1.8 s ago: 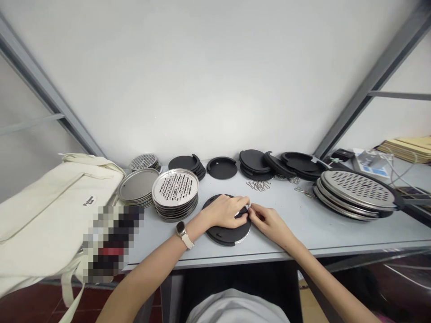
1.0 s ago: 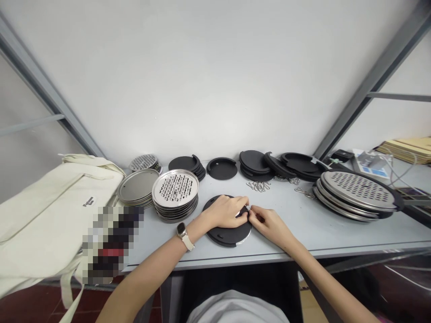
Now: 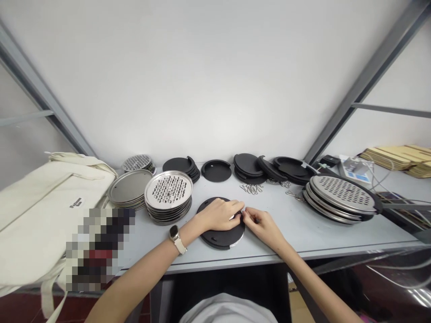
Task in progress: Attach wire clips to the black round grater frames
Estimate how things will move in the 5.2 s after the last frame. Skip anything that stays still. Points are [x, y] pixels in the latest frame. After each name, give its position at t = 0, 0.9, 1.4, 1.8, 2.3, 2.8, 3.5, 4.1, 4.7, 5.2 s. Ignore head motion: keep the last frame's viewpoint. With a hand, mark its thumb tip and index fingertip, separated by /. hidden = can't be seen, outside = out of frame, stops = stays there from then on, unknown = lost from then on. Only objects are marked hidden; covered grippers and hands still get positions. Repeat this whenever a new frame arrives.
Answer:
left hand: [240, 215]/[239, 213] [241, 216]/[238, 208] [240, 216]/[243, 209] stops

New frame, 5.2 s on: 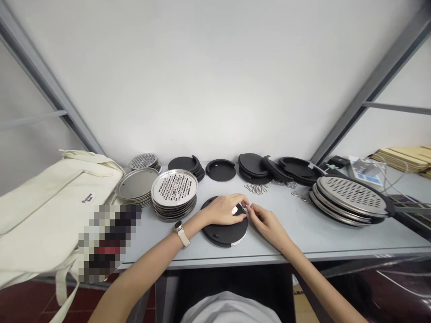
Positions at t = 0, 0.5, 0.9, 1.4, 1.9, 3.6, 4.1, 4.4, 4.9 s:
metal wire clip: [246, 207] [244, 205] [245, 206] [246, 206] [247, 208] [246, 210] [246, 211] [245, 210] [238, 203]
crumpled white tissue: [234, 211] [235, 212] [235, 212] [234, 210] [234, 211] hidden hidden hidden [226, 200]
right hand: [248, 210]/[255, 220] [245, 209]/[247, 219] [247, 210]/[251, 221] [247, 211]/[251, 222] [247, 211]/[253, 223] [249, 211]/[253, 225] [247, 211]/[257, 223] [247, 211]/[258, 222] [240, 203]/[250, 212]

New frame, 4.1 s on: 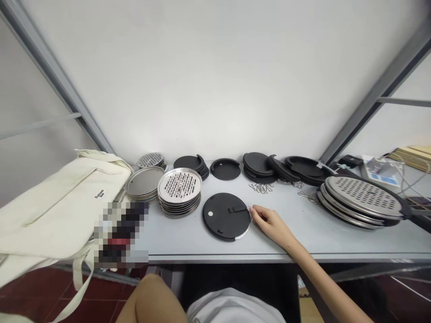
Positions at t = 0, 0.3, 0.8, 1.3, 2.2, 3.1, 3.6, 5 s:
metal wire clip: [249, 209] [249, 209] [242, 201] [244, 205] stops
crumpled white tissue: hidden hidden [230, 198] [232, 196] [229, 193] stops
right hand: [251, 210]/[261, 221] [251, 209]/[262, 221] [244, 201]/[254, 211] [247, 205]/[256, 216] [248, 208]/[256, 219] [248, 207]/[256, 218] [247, 205]/[253, 217] [247, 207]/[252, 218]

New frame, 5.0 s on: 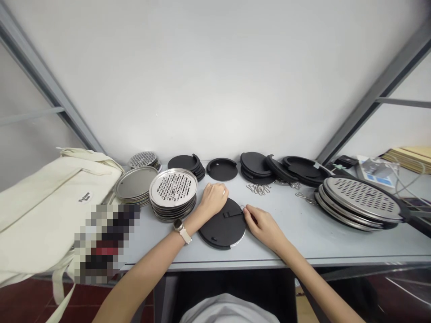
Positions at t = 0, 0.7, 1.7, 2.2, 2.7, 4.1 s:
left hand: [225, 187]/[225, 193] [239, 208]/[235, 209] [241, 214]/[244, 210] stops

